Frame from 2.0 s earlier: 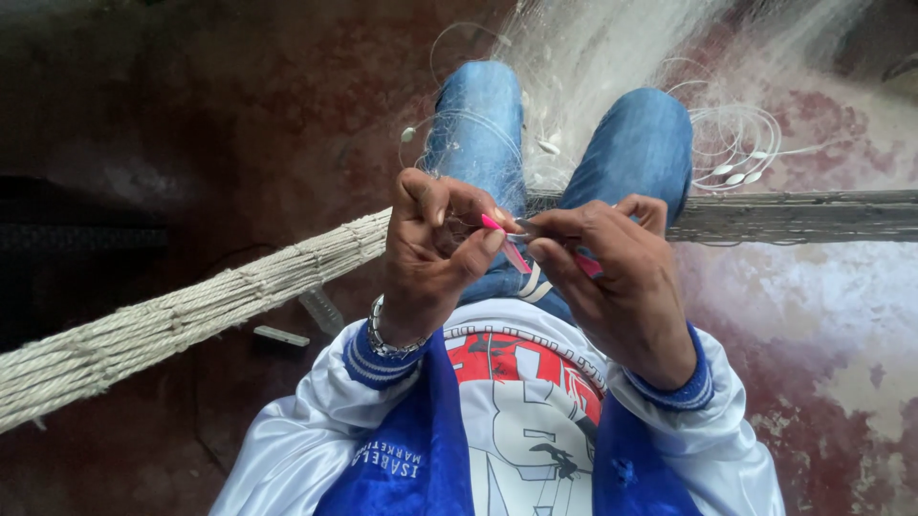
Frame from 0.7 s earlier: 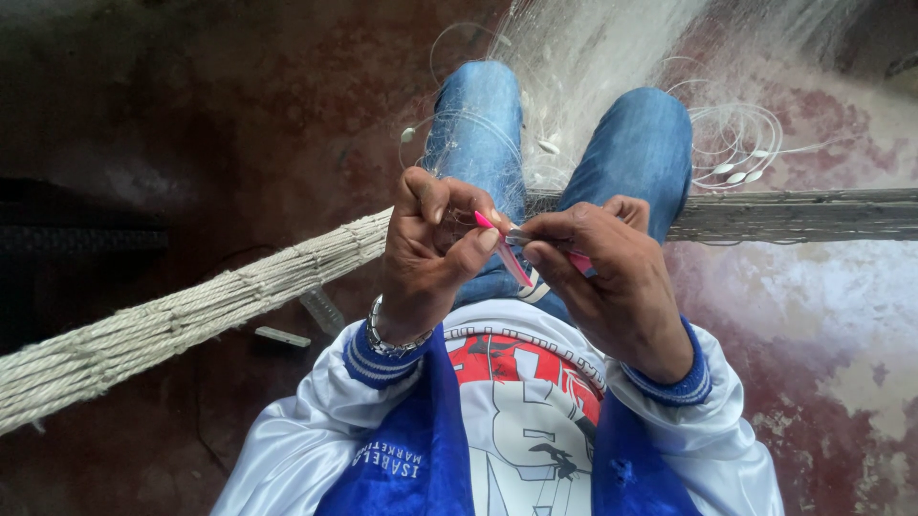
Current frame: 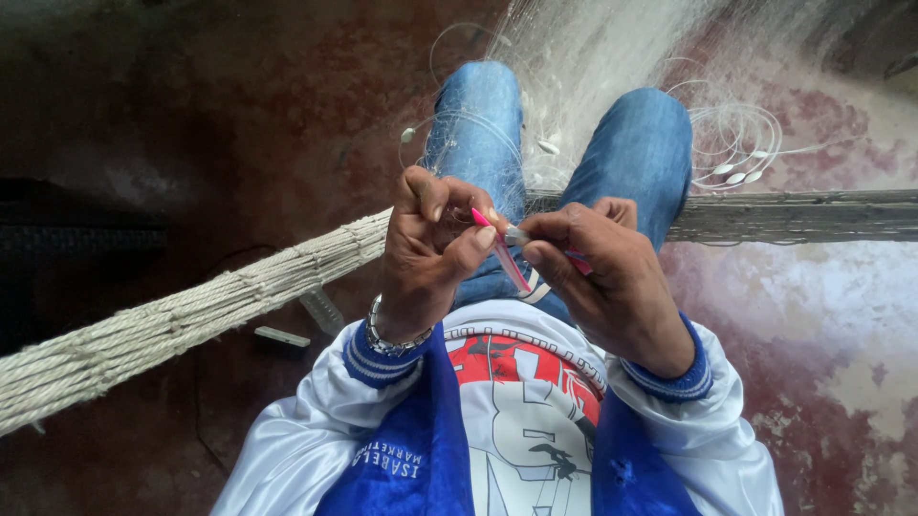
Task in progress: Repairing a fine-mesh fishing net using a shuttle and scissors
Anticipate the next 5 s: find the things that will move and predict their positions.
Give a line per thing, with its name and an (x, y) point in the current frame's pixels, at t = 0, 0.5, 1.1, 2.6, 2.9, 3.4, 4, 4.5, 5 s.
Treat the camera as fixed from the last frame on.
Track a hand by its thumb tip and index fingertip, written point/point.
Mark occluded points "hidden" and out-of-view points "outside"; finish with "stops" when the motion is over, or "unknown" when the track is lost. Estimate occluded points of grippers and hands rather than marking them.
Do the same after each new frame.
pink-handled scissors: (568, 255) (624, 252) hidden (638, 298) stops
pink netting shuttle: (501, 249) (485, 236) (475, 228) (523, 220) (551, 226) (557, 244) (823, 471) (570, 248) (550, 263)
left hand: (487, 231)/(438, 217) (465, 207)/(420, 202) (454, 195)/(414, 189) (461, 200)/(420, 174) (527, 230)/(465, 189) (499, 213)/(463, 194) (489, 222)/(435, 196) (471, 205)/(441, 202) (499, 229)/(464, 212)
right hand: (533, 252)/(523, 242) (608, 247)/(599, 239) (570, 262)/(582, 251) (530, 233)/(526, 208) (546, 241)/(558, 191) (554, 260)/(542, 235) (717, 437)/(805, 466) (582, 267)/(578, 227) (567, 272)/(549, 234)

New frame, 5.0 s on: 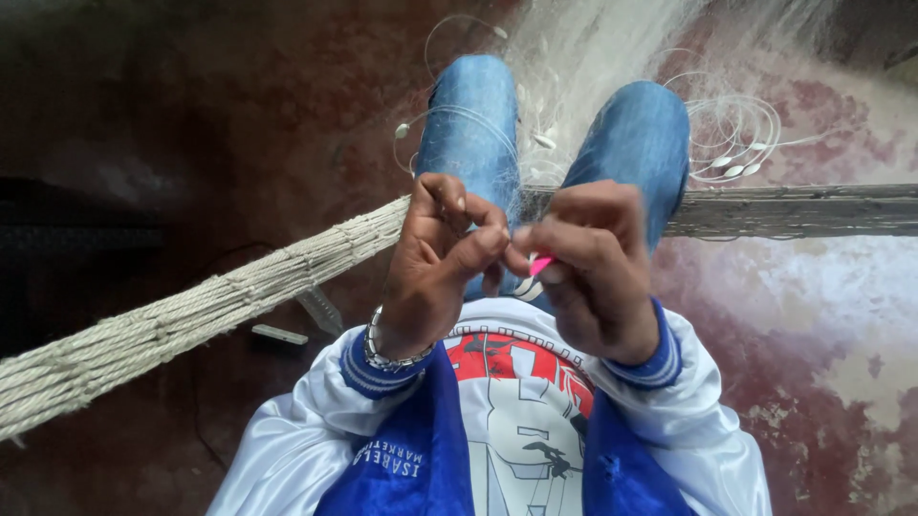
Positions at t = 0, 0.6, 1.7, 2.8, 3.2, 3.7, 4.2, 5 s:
pink netting shuttle: (545, 264) (893, 289) (500, 369) (508, 275) (474, 399) (628, 423) (559, 184) (541, 228)
left hand: (494, 228)/(458, 211) (508, 244)/(446, 220) (477, 208)/(457, 205) (503, 231)/(493, 221) (469, 204)/(442, 186) (471, 203)/(442, 183) (451, 199)/(470, 164) (395, 122)/(408, 122)
right hand: (562, 273)/(544, 234) (900, 357)/(822, 286) (530, 376)/(493, 375) (488, 286)/(483, 288) (491, 410)/(458, 394) (630, 429)/(593, 416) (536, 206)/(528, 153) (515, 237)/(498, 223)

